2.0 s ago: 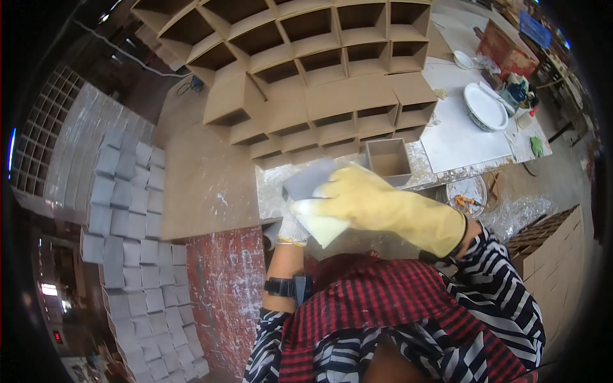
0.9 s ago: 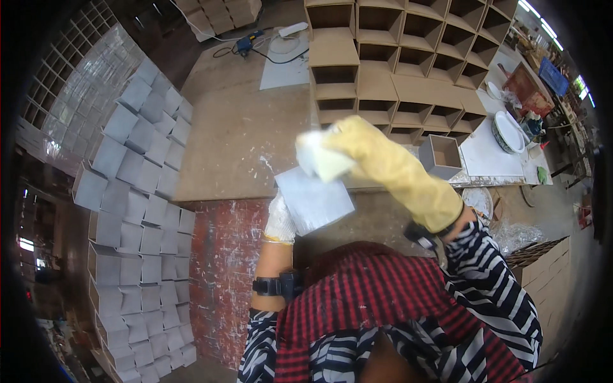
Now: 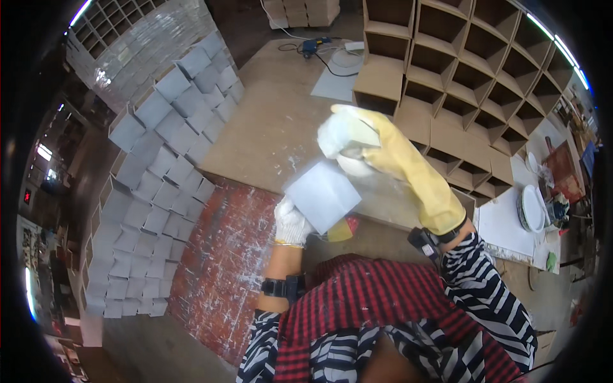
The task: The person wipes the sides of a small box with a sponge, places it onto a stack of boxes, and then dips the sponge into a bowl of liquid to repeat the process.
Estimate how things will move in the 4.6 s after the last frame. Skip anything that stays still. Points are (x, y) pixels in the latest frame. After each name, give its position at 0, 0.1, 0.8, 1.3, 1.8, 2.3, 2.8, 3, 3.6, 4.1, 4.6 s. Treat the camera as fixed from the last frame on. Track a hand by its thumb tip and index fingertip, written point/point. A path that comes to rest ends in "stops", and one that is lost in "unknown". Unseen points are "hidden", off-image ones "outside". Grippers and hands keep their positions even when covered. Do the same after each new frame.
small white-coated box: (323, 196) (321, 197) (302, 187) (331, 214) (338, 213) (329, 208) (309, 202) (313, 202) (316, 205) (299, 187) (288, 190)
pale yellow sponge: (345, 136) (346, 137) (314, 207) (305, 204) (303, 179) (332, 156) (345, 233) (350, 178) (318, 195) (359, 185) (372, 179)
left hand: (288, 189)/(303, 178) (295, 193)/(304, 182) (296, 181)/(310, 169) (336, 196)/(326, 187) (324, 195)/(322, 189) (299, 190)/(317, 186) (292, 188)/(303, 181) (287, 181)/(306, 174) (330, 197)/(323, 179) (274, 187)/(287, 173) (299, 194)/(292, 180)
right hand: (352, 159)/(332, 114) (352, 164)/(335, 115) (324, 202)/(312, 195) (316, 199)/(288, 194) (316, 178)/(298, 174) (339, 170)/(325, 148) (360, 230)/(332, 217) (357, 190)/(338, 166) (330, 199)/(303, 182) (370, 202)/(355, 173) (392, 196)/(376, 159)

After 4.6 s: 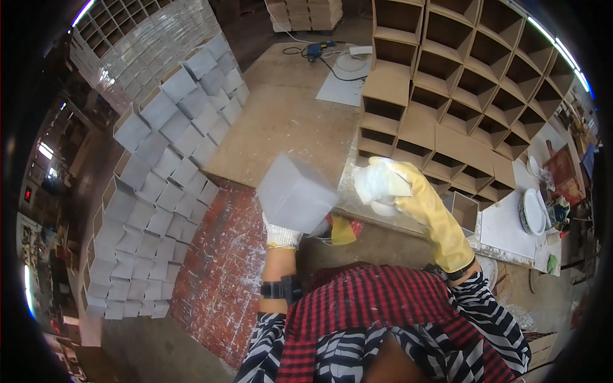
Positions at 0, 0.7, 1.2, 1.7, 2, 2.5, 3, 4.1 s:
small white-coated box: (296, 193) (329, 210) (340, 213) (313, 197) (309, 202) (312, 202) (330, 214) (302, 202)
pale yellow sponge: (379, 183) (321, 162) (316, 159) (325, 222) (336, 228) (343, 232) (331, 156) (334, 174)
left hand: (307, 197)/(299, 183) (336, 213)/(327, 194) (349, 214)/(340, 193) (323, 203)/(321, 188) (314, 203)/(312, 188) (299, 198)/(310, 190) (314, 207)/(319, 198) (304, 204)/(299, 191)
right hand: (398, 200)/(383, 163) (336, 170)/(308, 153) (325, 166)/(305, 142) (335, 225)/(310, 210) (344, 234)/(320, 218) (356, 230)/(329, 221) (340, 163)/(319, 145) (341, 180)/(322, 161)

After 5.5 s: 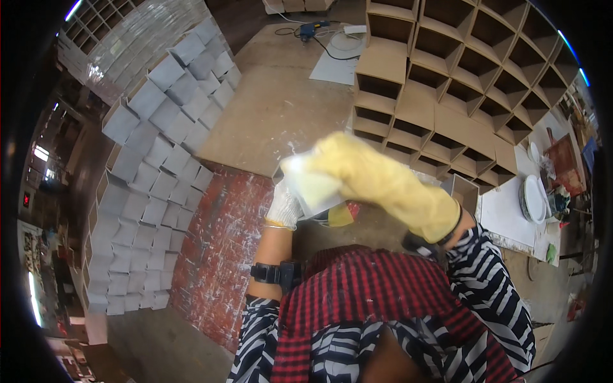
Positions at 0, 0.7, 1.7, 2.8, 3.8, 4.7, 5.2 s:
small white-coated box: (311, 190) (315, 191) (306, 199) (151, 190) (103, 159) (105, 150) (105, 150)
pale yellow sponge: (310, 180) (327, 159) (317, 182) (297, 178) (270, 182) (278, 184) (298, 187)
left hand: (318, 187)/(309, 173) (312, 186)/(311, 173) (301, 194)/(306, 183) (129, 196)/(136, 178) (103, 142)/(108, 142) (90, 127)/(86, 134) (217, 156)/(220, 146)
right hand: (324, 175)/(290, 165) (332, 168)/(313, 151) (325, 182)/(297, 170) (314, 185)/(290, 162) (278, 190)/(266, 166) (283, 192)/(274, 170) (302, 198)/(294, 176)

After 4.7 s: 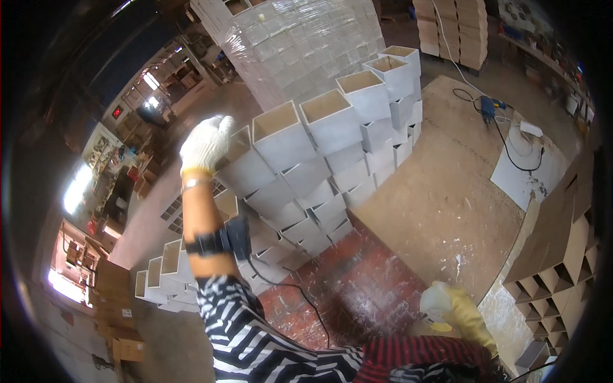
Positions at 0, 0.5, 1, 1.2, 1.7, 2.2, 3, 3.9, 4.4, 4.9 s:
small white-coated box: (532, 357) (532, 357) (532, 357) (532, 357) (522, 343) (517, 348) (516, 338) (504, 344) (504, 351) (510, 348)
pale yellow sponge: (434, 303) (455, 323) hidden hidden hidden hidden hidden hidden hidden hidden
left hand: (233, 120)/(222, 122) (404, 260)/(407, 244) (507, 355)/(510, 346) (520, 373)/(527, 364) (531, 346)/(527, 348) (528, 336)/(527, 338) (518, 323)/(521, 327) (505, 326)/(510, 326) (506, 333)/(510, 332) (512, 327)/(515, 328)
right hand: (434, 313)/(437, 286) (451, 334)/(458, 312) unknown

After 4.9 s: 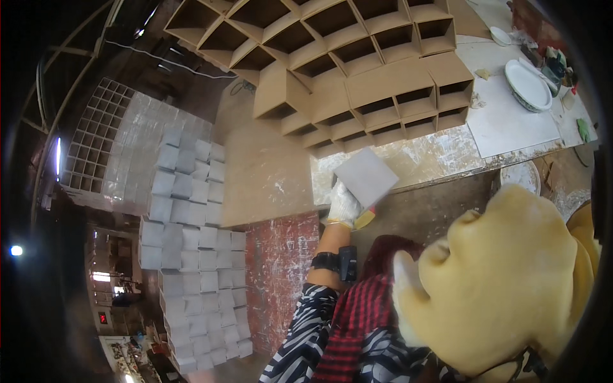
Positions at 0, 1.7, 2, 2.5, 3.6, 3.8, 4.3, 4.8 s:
small white-coated box: (366, 178) (383, 157) stops
pale yellow sponge: hidden (463, 231) (465, 223) (479, 212) (482, 214) (475, 213) (477, 218) (504, 237)
left hand: (342, 170)/(357, 164) (398, 256)/(428, 224) (385, 235)/(421, 183) (403, 267)/(479, 279) (484, 347)/(550, 298) (494, 351)/(553, 305) (482, 322)/(528, 263) (463, 298)/(492, 230)
right hand: (433, 297)/(435, 280) (469, 244)/(462, 215) (474, 232)/(464, 205) (485, 230)/(479, 201) (487, 232)/(485, 206) (480, 229)/(476, 200) (493, 232)/(485, 206) (499, 287)/(512, 272)

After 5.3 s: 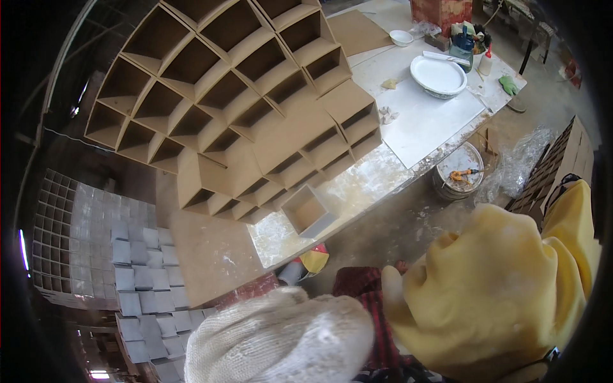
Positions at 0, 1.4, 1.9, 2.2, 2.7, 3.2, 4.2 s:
pale yellow sponge: hidden hidden (407, 287) (401, 243) (380, 162) (400, 172) (392, 187)
left hand: (341, 365)/(327, 314) outside/(337, 363) (290, 378)/(299, 351) (279, 320)/(274, 291) (358, 228)/(363, 197) (439, 245)/(440, 216) (315, 219)/(315, 199)
right hand: (439, 310)/(455, 298) (469, 262)/(452, 245) (443, 256)/(412, 240) (330, 329)/(295, 313) (407, 170)/(392, 148) (424, 196)/(416, 179) (406, 192)/(393, 172)

